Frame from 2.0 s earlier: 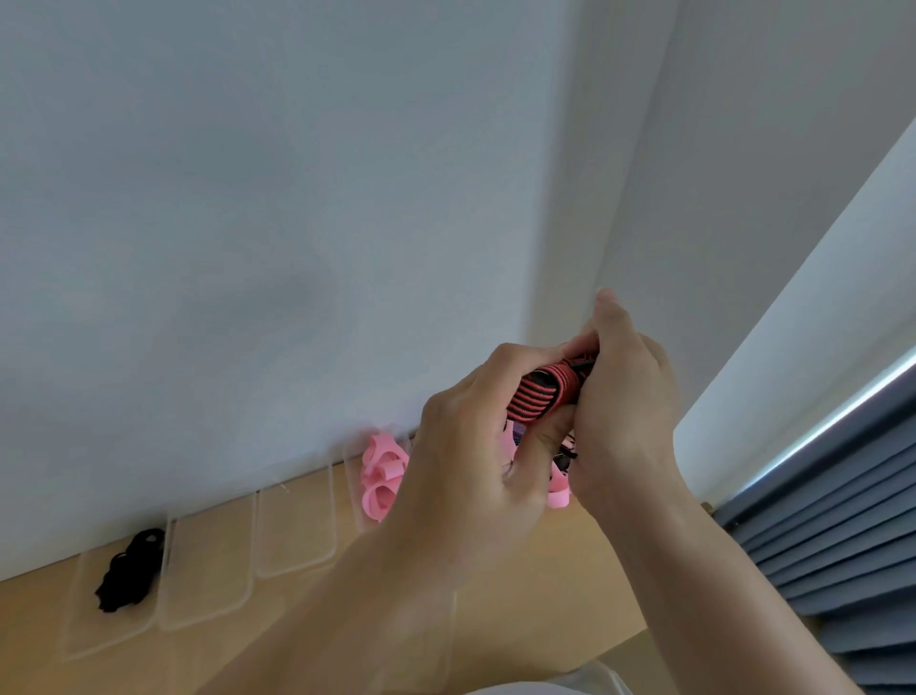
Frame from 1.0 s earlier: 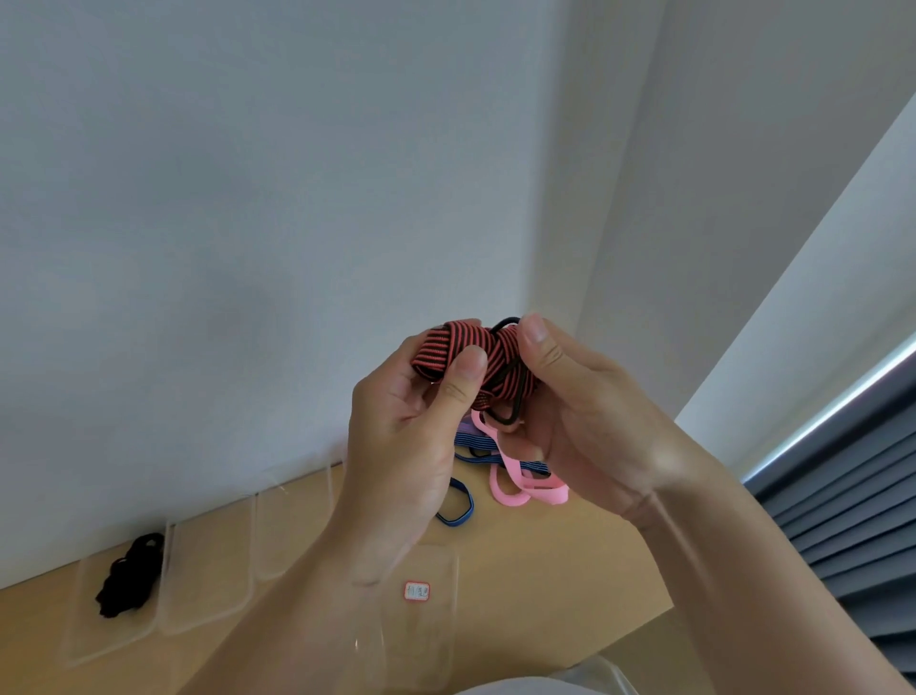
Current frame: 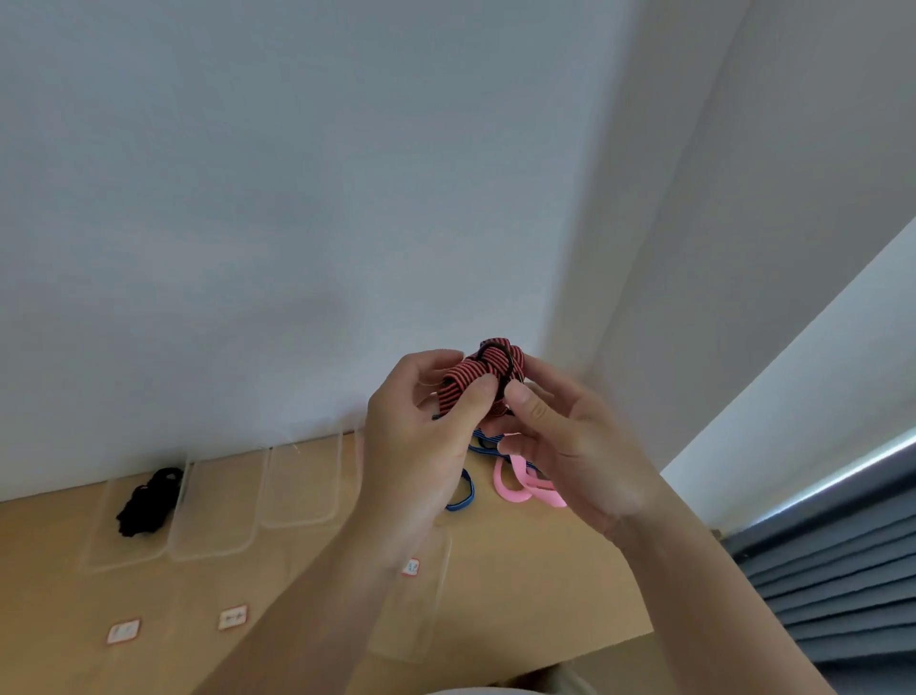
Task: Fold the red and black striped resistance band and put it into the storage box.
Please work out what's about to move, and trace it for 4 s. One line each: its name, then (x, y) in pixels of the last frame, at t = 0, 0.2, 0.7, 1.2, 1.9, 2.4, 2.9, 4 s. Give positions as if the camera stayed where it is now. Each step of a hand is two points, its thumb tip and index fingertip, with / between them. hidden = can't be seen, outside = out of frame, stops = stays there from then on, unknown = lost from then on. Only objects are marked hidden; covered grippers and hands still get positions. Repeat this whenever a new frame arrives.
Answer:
red and black striped resistance band: (482, 374) (482, 387) (514, 415) (550, 427) (437, 442) (382, 430) (411, 409) (452, 430)
left hand: (489, 375)/(470, 355) (485, 392)/(482, 349) (515, 422)/(507, 381) (588, 459)/(570, 395) (455, 472)/(454, 395) (403, 462)/(404, 362) (427, 442)/(424, 320) (444, 421)/(445, 392)
right hand: (506, 387)/(486, 354) (513, 391)/(488, 356) (543, 404)/(539, 379) (609, 419)/(604, 440) (480, 399)/(465, 438) (404, 366)/(374, 378) (433, 355)/(407, 378) (478, 414)/(453, 404)

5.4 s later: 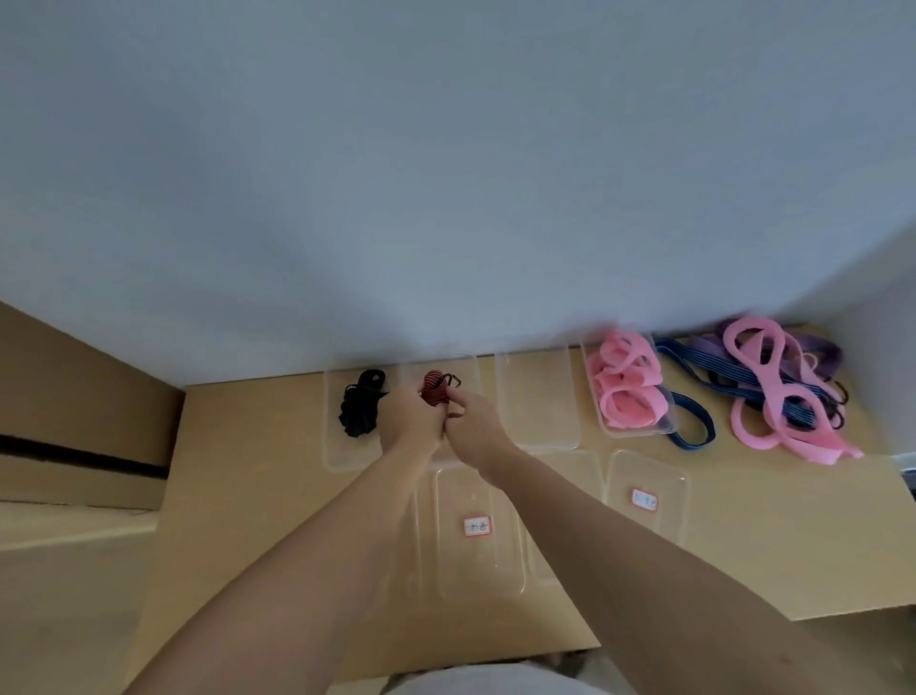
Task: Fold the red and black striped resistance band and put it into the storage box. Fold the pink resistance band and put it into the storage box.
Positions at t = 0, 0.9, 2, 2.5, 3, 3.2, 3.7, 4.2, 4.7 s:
red and black striped resistance band: (435, 388) (425, 373) (433, 389) stops
pink resistance band with loop handles: (774, 390) (774, 390) (774, 390) (774, 390) (776, 386) (759, 385) (798, 374) outside outside
left hand: (440, 403)/(446, 396) (420, 392)/(420, 395) (760, 451)/(726, 399) (822, 441)/(804, 440) (775, 377)/(784, 372) (772, 379)/(779, 368) (824, 360)/(818, 350) outside outside
right hand: (455, 425)/(426, 391) (437, 406)/(420, 389) (799, 449)/(789, 429) (902, 444)/(882, 447) (820, 376)/(826, 376) (805, 367)/(792, 359) (826, 357)/(812, 347) outside outside

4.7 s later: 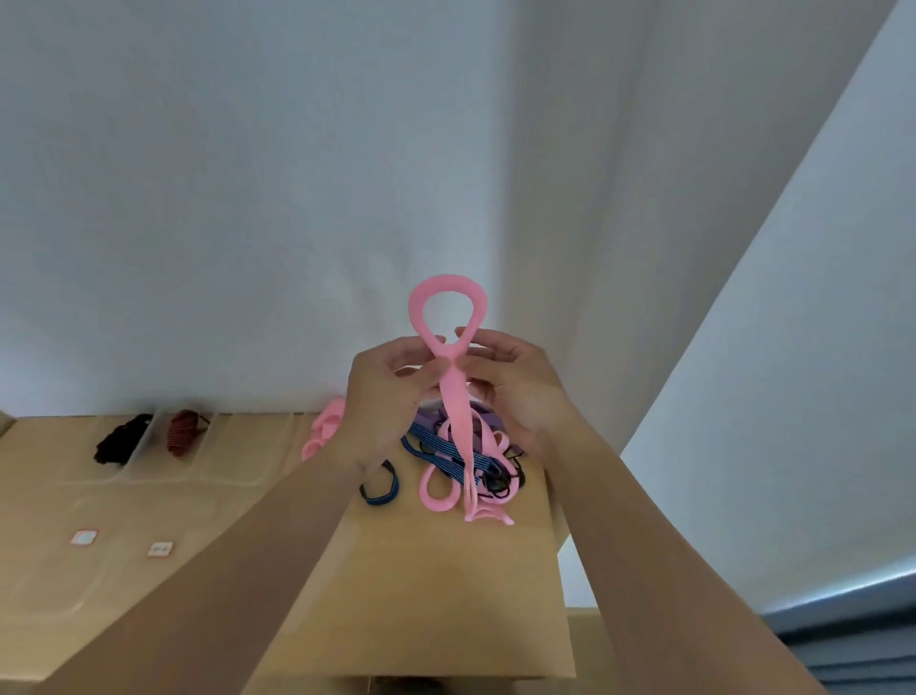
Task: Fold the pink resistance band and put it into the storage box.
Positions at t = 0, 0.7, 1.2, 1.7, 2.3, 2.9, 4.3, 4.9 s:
pink resistance band with loop handles: (457, 401) (400, 380) (378, 405) (370, 400) (367, 376) (386, 378) (401, 410) (399, 409)
left hand: (444, 362)/(446, 345) (392, 355)/(396, 331) (377, 347)/(373, 331) (349, 325)/(365, 334) (358, 337)/(368, 324) (375, 346)/(383, 339) (404, 384)/(416, 419) (368, 378)/(405, 391)
right hand: (454, 365)/(452, 336) (402, 344)/(393, 322) (382, 344)/(376, 361) (361, 335)/(358, 340) (366, 342)/(364, 337) (392, 334)/(387, 329) (408, 335)/(396, 330) (404, 388)/(379, 383)

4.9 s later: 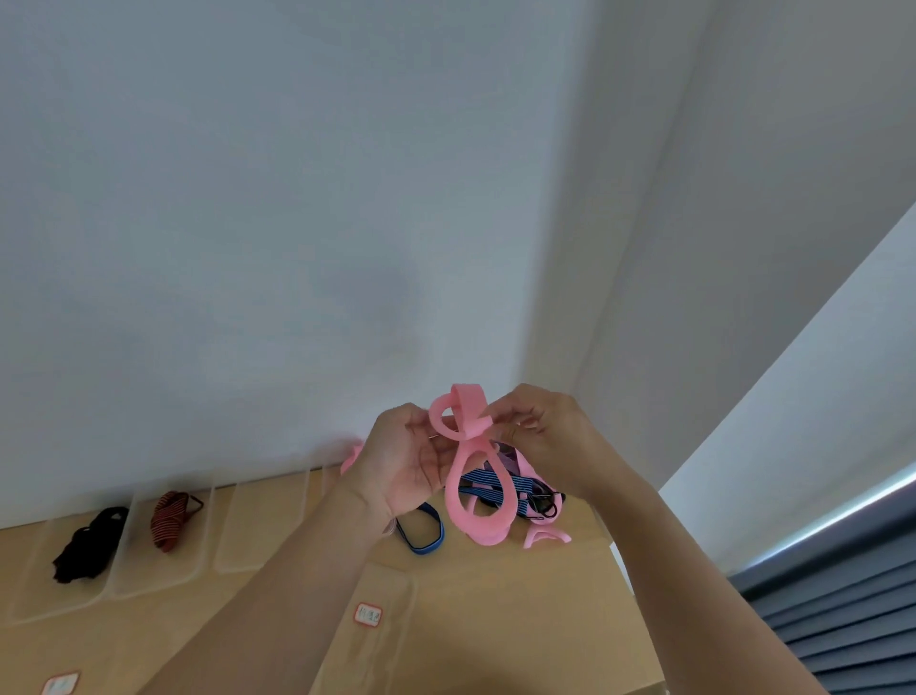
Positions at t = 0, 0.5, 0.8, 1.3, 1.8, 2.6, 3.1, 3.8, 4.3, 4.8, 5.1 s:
pink resistance band with loop handles: (474, 447) (468, 445) (465, 438) (443, 430) (475, 441) (484, 431) (483, 436) (518, 448) (529, 483) (498, 516) (419, 514)
left hand: (440, 419)/(475, 427) (473, 419)/(483, 416) (477, 418)/(478, 411) (449, 414)/(448, 396) (493, 440)/(498, 418) (470, 405)/(491, 406) (462, 407)/(489, 412) (506, 428)/(514, 427) (540, 511)/(541, 468) (504, 547)/(492, 492) (419, 545)/(420, 493)
right hand: (493, 424)/(477, 423) (491, 438)/(471, 430) (486, 438)/(468, 426) (501, 479)/(466, 441) (482, 423)/(477, 425) (494, 410)/(507, 368) (493, 411)/(493, 393) (525, 417)/(528, 413) (536, 448)/(533, 421) (509, 473)/(500, 466) (432, 481)/(436, 488)

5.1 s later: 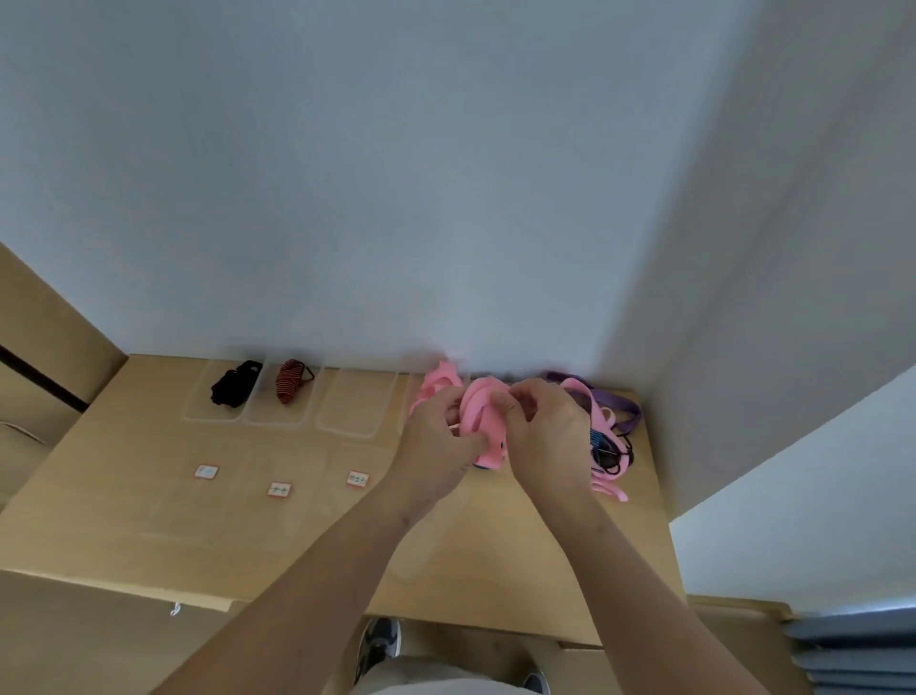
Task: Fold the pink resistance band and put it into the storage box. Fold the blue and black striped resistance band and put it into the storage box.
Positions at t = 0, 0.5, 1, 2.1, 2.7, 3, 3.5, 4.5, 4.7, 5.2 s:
pink resistance band with loop handles: (484, 416) (420, 367) (380, 391) (382, 378) (387, 386) (387, 385) (382, 385) (370, 387) stops
left hand: (477, 440)/(489, 398) (421, 423)/(430, 358) (360, 403)/(361, 361) (358, 382)/(374, 380) (364, 384)/(382, 369) (370, 380)/(379, 380) (372, 375)/(377, 390) (419, 373)/(426, 340) (454, 383)/(457, 346) (533, 412)/(518, 373)
right hand: (501, 391)/(504, 399) (405, 368)/(403, 380) (393, 369)/(377, 381) (364, 417)/(366, 400) (358, 412)/(370, 405) (358, 417)/(370, 403) (355, 423)/(364, 420) (432, 381)/(446, 362) (476, 388)/(492, 361) (597, 416)/(592, 405)

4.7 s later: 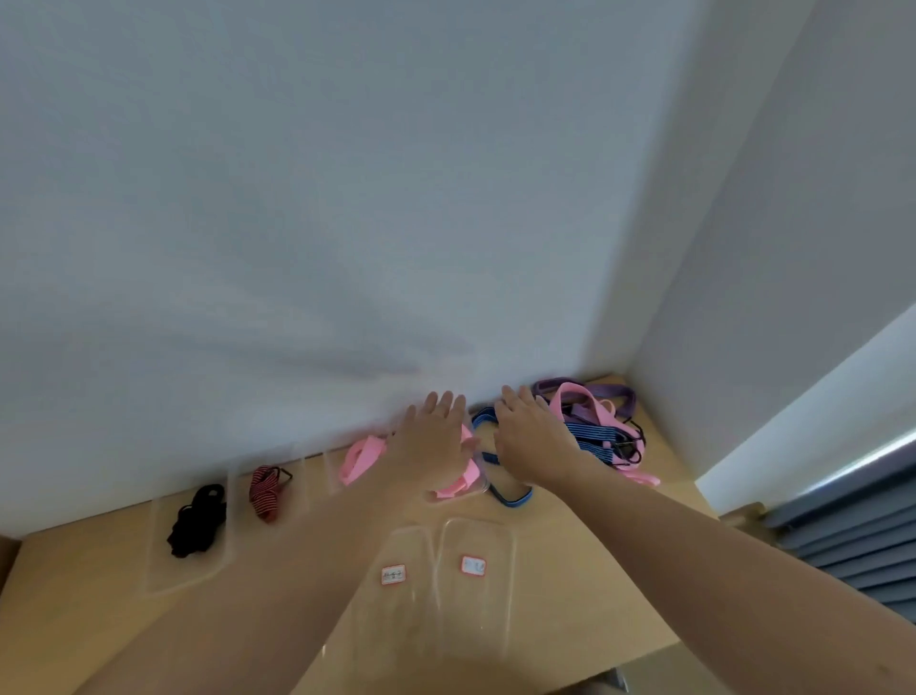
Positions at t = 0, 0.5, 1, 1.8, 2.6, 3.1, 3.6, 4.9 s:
blue and black striped resistance band: (590, 434) (590, 434) (590, 434) (552, 434) (567, 404) (600, 402) (615, 353) (680, 352)
left hand: (475, 432)/(459, 390) (563, 433)/(528, 397) (597, 439)/(558, 431) (611, 460)/(602, 448) (598, 399)/(593, 399) (638, 342)/(636, 327) (637, 288)/(651, 273) (722, 261)/(720, 242)
right hand: (498, 429)/(500, 394) (620, 415)/(606, 404) (640, 408)/(624, 412) (627, 459)/(634, 458) (623, 428)/(621, 415) (644, 341)/(656, 331) (654, 305)/(652, 282) (747, 289)/(762, 242)

